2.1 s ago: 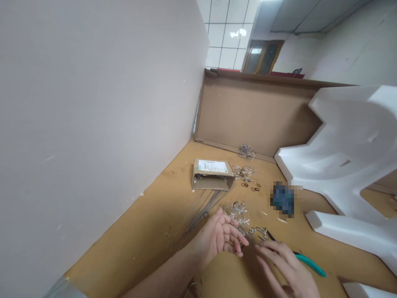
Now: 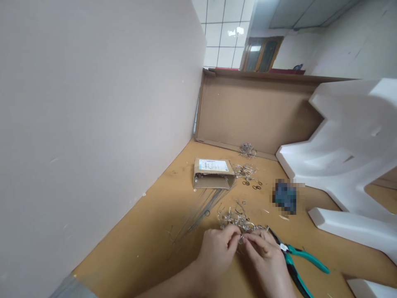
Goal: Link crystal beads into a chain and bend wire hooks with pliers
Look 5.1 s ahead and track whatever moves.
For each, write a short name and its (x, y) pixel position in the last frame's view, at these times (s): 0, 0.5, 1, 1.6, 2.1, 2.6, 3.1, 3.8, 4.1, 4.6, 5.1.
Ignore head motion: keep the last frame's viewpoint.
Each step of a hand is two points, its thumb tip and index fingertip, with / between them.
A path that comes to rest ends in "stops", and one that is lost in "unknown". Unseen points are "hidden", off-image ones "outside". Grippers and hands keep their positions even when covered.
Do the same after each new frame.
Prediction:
tangled crystal bead and wire chain: (239, 227) (239, 227) (243, 229) (243, 228) (241, 231) (242, 233) (240, 230) (241, 233) (244, 260) (243, 270) (244, 268)
left hand: (237, 235)/(242, 237) (239, 237)/(241, 239) (240, 237)/(242, 243) (238, 243)/(239, 251) (237, 238)/(238, 244) (241, 238)/(249, 242) (238, 240)/(243, 242) (238, 242)/(239, 246) (241, 244)/(240, 246) (241, 248)/(243, 249) (243, 249)/(243, 249)
right hand: (245, 238)/(241, 240) (244, 240)/(240, 241) (247, 245)/(247, 245) (249, 243)/(246, 242) (248, 244)/(246, 244) (249, 240)/(246, 244) (244, 243)/(240, 244) (248, 245)/(249, 246) (252, 250)/(251, 257) (250, 251)/(250, 260) (249, 248)/(246, 248)

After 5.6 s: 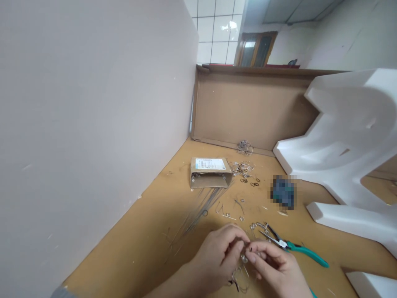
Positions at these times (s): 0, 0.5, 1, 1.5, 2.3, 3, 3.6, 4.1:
tangled crystal bead and wire chain: (241, 270) (243, 274) (242, 276) (243, 282) (245, 285) (243, 285) (236, 271) (243, 288)
left hand: (243, 250)/(249, 248) (243, 251)/(247, 252) (241, 248)/(244, 249) (248, 260)/(254, 259) (255, 266)/(253, 258) (254, 259)/(248, 257) (245, 248)/(240, 247) (245, 261)/(248, 263)
right hand: (246, 253)/(246, 255) (249, 252)/(249, 253) (250, 253)/(251, 256) (254, 258)/(256, 263) (254, 252)/(256, 259) (250, 245)/(249, 246) (253, 260)/(251, 254) (254, 252)/(256, 258)

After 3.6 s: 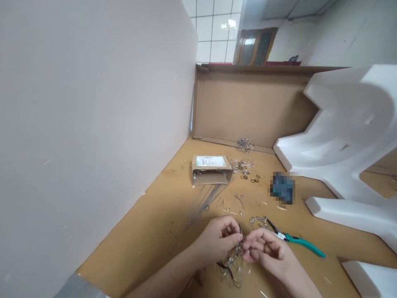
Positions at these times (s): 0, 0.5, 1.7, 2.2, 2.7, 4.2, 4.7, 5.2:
tangled crystal bead and wire chain: (236, 259) (241, 274) (239, 272) (240, 265) (240, 264) (245, 247) stops
left hand: (243, 239)/(240, 238) (243, 250)/(247, 252) (237, 245)/(239, 247) (237, 239)/(239, 240) (239, 240)/(240, 241) (239, 245)/(240, 254) (241, 247)/(239, 257) (243, 249)/(242, 258)
right hand: (251, 248)/(250, 244) (252, 241)/(254, 247) (249, 241)/(251, 241) (251, 240)/(250, 239) (250, 252)/(254, 257) (248, 246)/(248, 251) (249, 249)/(245, 248) (250, 250)/(245, 247)

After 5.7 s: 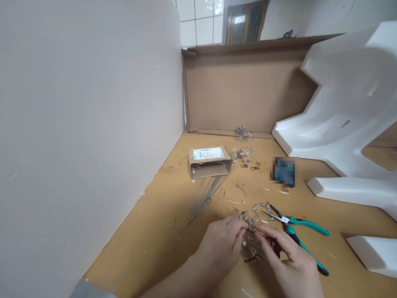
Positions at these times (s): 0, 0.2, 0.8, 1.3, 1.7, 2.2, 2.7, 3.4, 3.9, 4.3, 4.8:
tangled crystal bead and wire chain: (249, 240) (251, 248) (250, 261) (243, 269) (245, 264) (240, 258) (244, 268) (246, 252) (249, 247) (250, 258) (246, 254)
left hand: (242, 231)/(247, 233) (244, 232)/(250, 238) (255, 241)/(251, 244) (250, 232)/(252, 234) (251, 227)/(246, 221) (242, 221)/(238, 214) (243, 227)/(246, 219) (246, 231)/(246, 233) (241, 240)/(244, 241) (248, 246)/(249, 232) (250, 230)/(254, 227)
right hand: (260, 238)/(256, 231) (258, 240)/(251, 233) (253, 232)/(249, 230) (246, 237)/(246, 241) (251, 233)/(254, 242) (248, 232)/(250, 238) (244, 240)/(245, 247) (252, 227)/(249, 230) (249, 233)/(254, 240) (251, 235)/(256, 239) (256, 238)/(248, 233)

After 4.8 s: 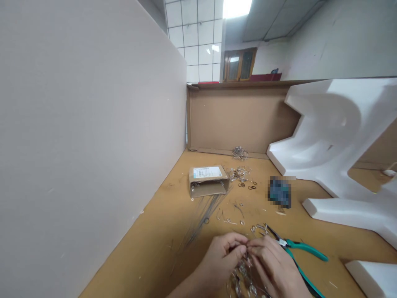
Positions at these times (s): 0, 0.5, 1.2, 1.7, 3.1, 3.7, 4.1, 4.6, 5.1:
tangled crystal bead and wire chain: (244, 277) (244, 277) (247, 258) (246, 256) (240, 285) (244, 287) (247, 281) (247, 283) (251, 287)
left hand: (247, 249)/(251, 248) (249, 255)/(247, 254) (235, 233)/(230, 238) (233, 235)/(231, 241) (237, 235)/(234, 233) (238, 239)/(242, 241) (243, 245)/(243, 240) (243, 249)/(245, 256) (242, 266)/(246, 266)
right hand: (253, 259)/(245, 253) (256, 262)/(248, 256) (262, 256)/(262, 261) (273, 241)/(274, 248) (241, 267)/(237, 273) (238, 258)/(240, 265) (247, 248)/(245, 253) (246, 250)/(244, 253) (247, 248)/(253, 255)

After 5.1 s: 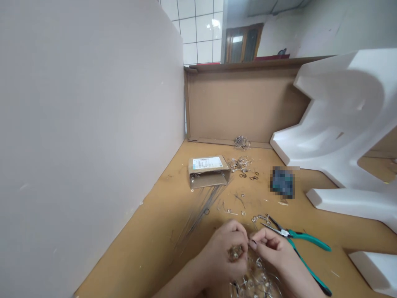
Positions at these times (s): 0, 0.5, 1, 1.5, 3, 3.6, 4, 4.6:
tangled crystal bead and wire chain: (252, 280) (255, 283) (254, 285) (248, 280) (242, 254) (244, 237) (244, 237) (255, 227)
left hand: (242, 259)/(247, 260) (250, 257)/(253, 239) (248, 257)/(252, 253) (250, 241)/(254, 246) (230, 229)/(232, 231) (234, 220)/(231, 221) (235, 213)/(231, 214) (249, 230)/(245, 230)
right hand: (248, 241)/(254, 247) (251, 249)/(259, 251) (258, 243)/(263, 253) (256, 246)/(257, 254) (258, 246)/(260, 254) (265, 227)/(260, 222) (262, 225)/(246, 218) (270, 230)/(259, 224)

